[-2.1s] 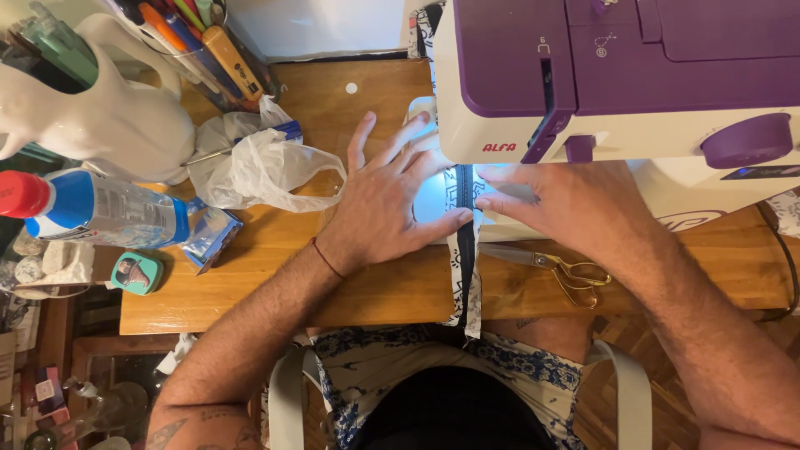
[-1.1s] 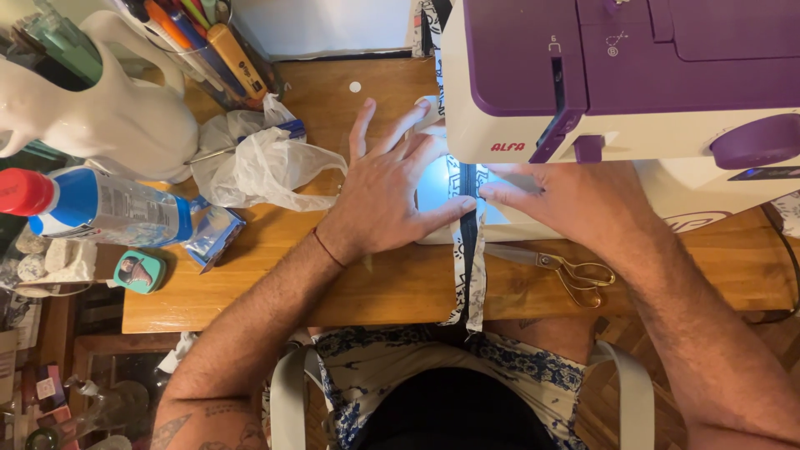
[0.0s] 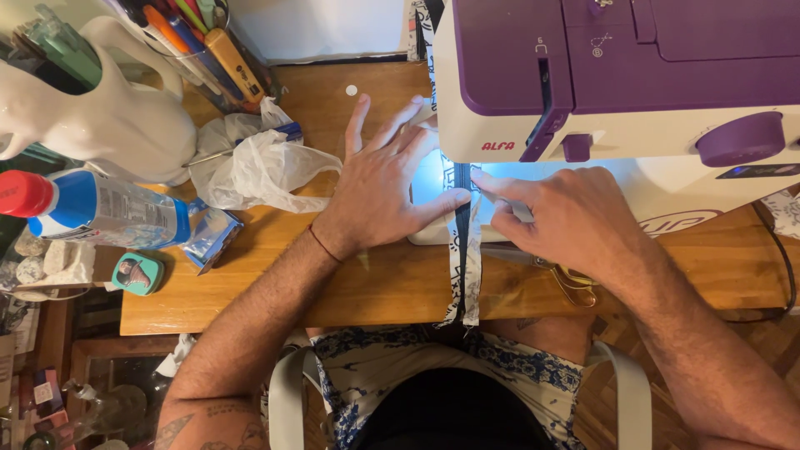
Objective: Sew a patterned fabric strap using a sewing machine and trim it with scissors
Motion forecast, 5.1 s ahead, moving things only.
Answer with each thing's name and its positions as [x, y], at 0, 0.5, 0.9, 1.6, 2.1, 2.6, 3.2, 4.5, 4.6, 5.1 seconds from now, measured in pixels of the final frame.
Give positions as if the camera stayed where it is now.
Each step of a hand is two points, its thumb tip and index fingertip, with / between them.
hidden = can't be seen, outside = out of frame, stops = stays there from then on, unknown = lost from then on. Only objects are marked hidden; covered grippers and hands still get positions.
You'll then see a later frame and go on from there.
patterned fabric strap with black zipper: [462, 185] [461, 201] [460, 203] [462, 201] [458, 187] [468, 201] [471, 202] [468, 239] stops
left hand: [470, 198]/[440, 135] [467, 191]/[434, 145] [469, 195]/[433, 139] [468, 188]/[434, 130] [474, 205]/[436, 113] [484, 226]/[429, 127] [486, 228]/[446, 115] [473, 215]/[484, 201] [473, 215]/[486, 199] [469, 206]/[486, 193]
right hand: [503, 206]/[480, 179] [506, 206]/[480, 175] [510, 205]/[480, 172] [504, 203]/[481, 164] [502, 231]/[502, 217] [456, 256]/[475, 247] [486, 253]/[485, 236] [482, 263]/[482, 259] stops

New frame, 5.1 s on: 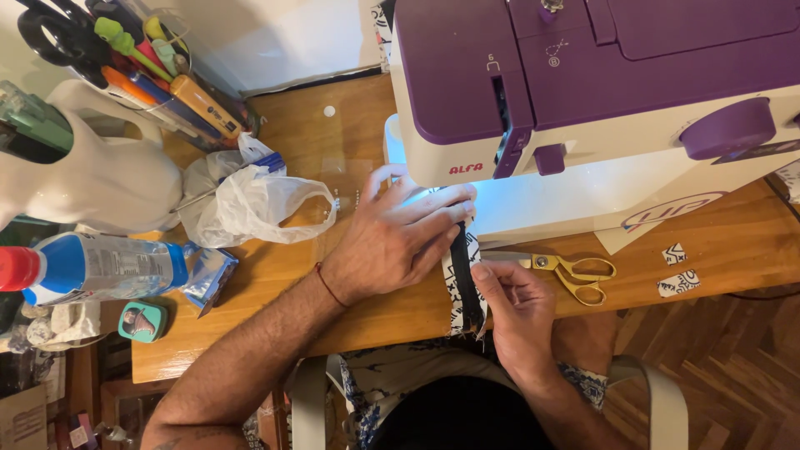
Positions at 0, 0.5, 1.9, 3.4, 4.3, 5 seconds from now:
patterned fabric strap with black zipper: [461, 254] [460, 245] [463, 236] [461, 245] [463, 245] [464, 239]
left hand: [454, 226]/[471, 209] [448, 226]/[468, 206] [463, 258]/[471, 198] [455, 333]/[475, 233] [457, 330]/[476, 225] [455, 326]/[478, 214]
right hand: [477, 271]/[477, 268] [478, 265]/[476, 265] [477, 250]/[479, 250] [474, 245]/[474, 243] [480, 261]/[487, 243] [479, 255]/[488, 242]

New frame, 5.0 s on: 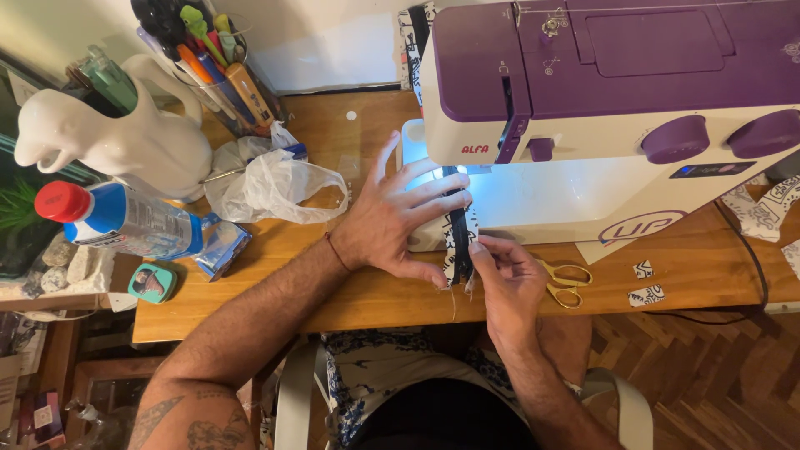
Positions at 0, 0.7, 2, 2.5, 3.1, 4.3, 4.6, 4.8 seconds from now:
patterned fabric strap with black zipper: [459, 225] [459, 230] [460, 227] [457, 224] [453, 191] stops
left hand: [445, 293]/[473, 200] [438, 313]/[473, 224] [445, 305]/[474, 219] [442, 301]/[469, 213] [442, 317]/[472, 235] [447, 315]/[467, 247] [457, 305]/[461, 247] [452, 312]/[457, 252]
right hand: [470, 245]/[478, 235] [471, 239]/[478, 230] [472, 237]/[477, 229] [470, 244]/[477, 232] [462, 260]/[470, 244] [473, 268]/[479, 250] [468, 266]/[474, 247] [467, 266]/[475, 246]

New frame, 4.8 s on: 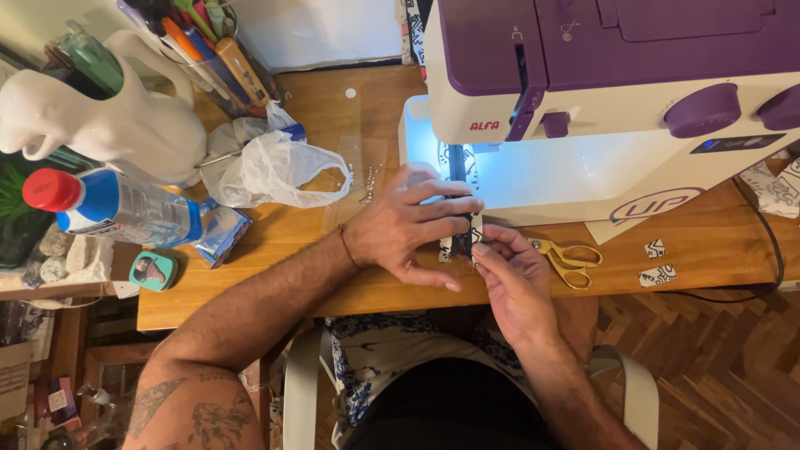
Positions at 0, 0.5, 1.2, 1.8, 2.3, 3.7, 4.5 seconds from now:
patterned fabric strap with black zipper: [459, 172] [458, 172] [458, 169] [459, 169] [460, 175] [463, 205] [461, 198]
left hand: [463, 298]/[468, 235] [460, 291]/[466, 232] [461, 281]/[468, 229] [463, 278]/[469, 224] [461, 280]/[470, 221] [462, 279]/[472, 204] [460, 274]/[464, 196]
right hand: [476, 250]/[484, 229] [479, 247]/[488, 225] [479, 244]/[491, 227] [479, 238]/[491, 225] [478, 233]/[490, 223] [481, 226]/[483, 201] [481, 220]/[473, 196]

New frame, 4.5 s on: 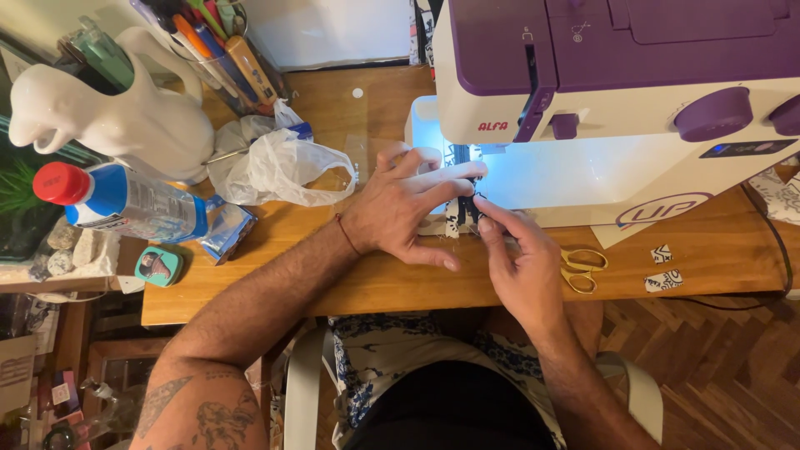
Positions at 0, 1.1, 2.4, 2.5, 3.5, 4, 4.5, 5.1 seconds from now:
patterned fabric strap with black zipper: [464, 200] [465, 187] [464, 180] [464, 180] [462, 170] [458, 167] [459, 160] [458, 160]
left hand: [462, 276]/[467, 198] [448, 272]/[466, 184] [449, 257]/[466, 169] [449, 257]/[465, 168] [455, 240]/[459, 161] [456, 217]/[455, 158] [460, 173]/[460, 154] [452, 180]/[449, 163]
right hand: [483, 222]/[476, 198] [468, 228]/[475, 194] [458, 224]/[475, 176] [457, 224]/[475, 176] [458, 226]/[477, 180] [457, 223]/[479, 178] [463, 218]/[486, 200] [467, 227]/[478, 192]

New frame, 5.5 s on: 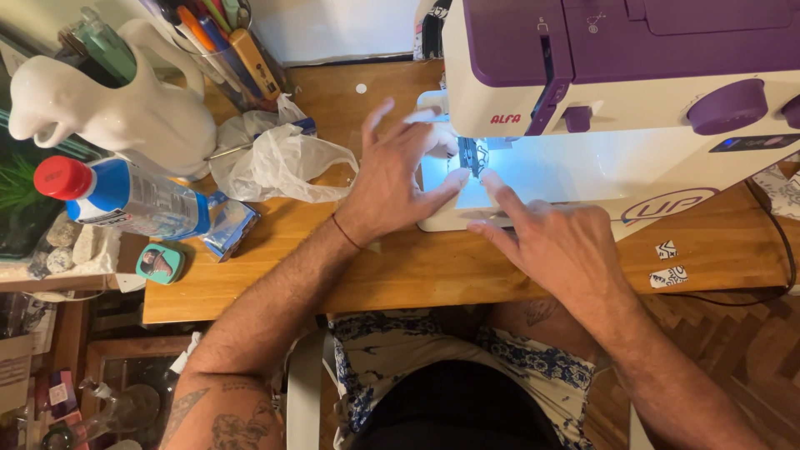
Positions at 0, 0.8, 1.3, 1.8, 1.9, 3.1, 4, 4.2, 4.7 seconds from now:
patterned fabric strap with black zipper: [470, 155] [467, 148] [466, 148] [466, 146] [466, 146] [435, 32] [460, 140] stops
left hand: [467, 173]/[451, 154] [461, 163]/[443, 144] [459, 158]/[438, 137] [461, 150]/[446, 122] [461, 149]/[451, 119] [457, 136]/[465, 118] [466, 144]/[463, 129] stops
right hand: [479, 222]/[489, 183] [468, 237]/[489, 160] [465, 229]/[489, 152] [464, 221]/[488, 146] [464, 221]/[489, 146] [549, 185]/[662, 138] [573, 185]/[572, 122] [575, 183]/[572, 121] [563, 181]/[585, 130]

